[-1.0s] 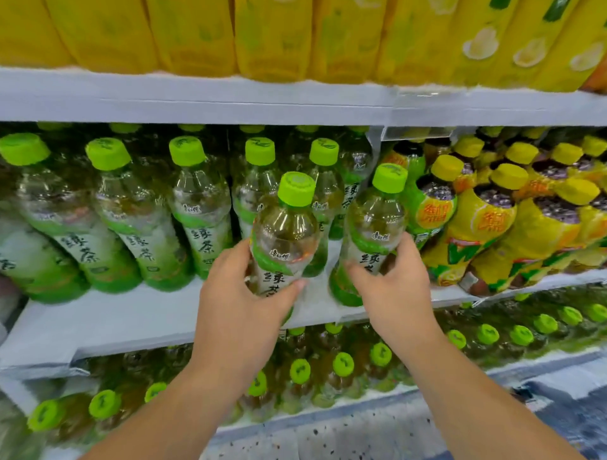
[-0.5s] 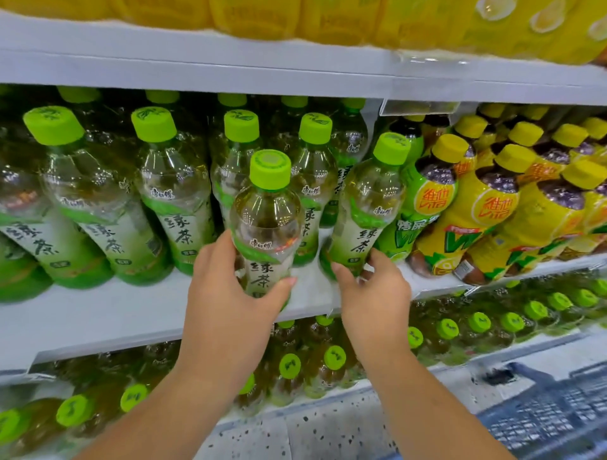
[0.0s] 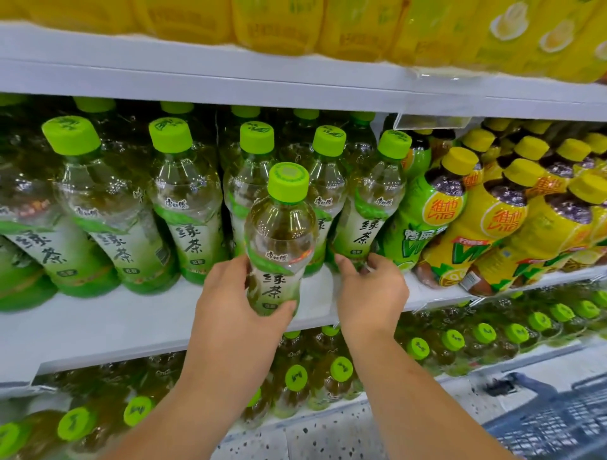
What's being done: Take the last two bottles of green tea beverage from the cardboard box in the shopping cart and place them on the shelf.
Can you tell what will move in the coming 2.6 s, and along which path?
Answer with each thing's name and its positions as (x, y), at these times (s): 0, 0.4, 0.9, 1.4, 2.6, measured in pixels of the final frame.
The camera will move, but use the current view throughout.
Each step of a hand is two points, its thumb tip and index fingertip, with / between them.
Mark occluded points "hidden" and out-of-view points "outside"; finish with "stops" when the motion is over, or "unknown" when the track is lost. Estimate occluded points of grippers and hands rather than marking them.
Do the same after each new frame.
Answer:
green tea bottle: (279, 242) (287, 241) (125, 257) outside outside
left hand: (296, 298)/(275, 267) (290, 310)/(271, 263) (121, 335)/(103, 288) outside outside
right hand: (344, 252)/(358, 259) (343, 264)/(348, 249) (90, 333)/(89, 285) outside outside

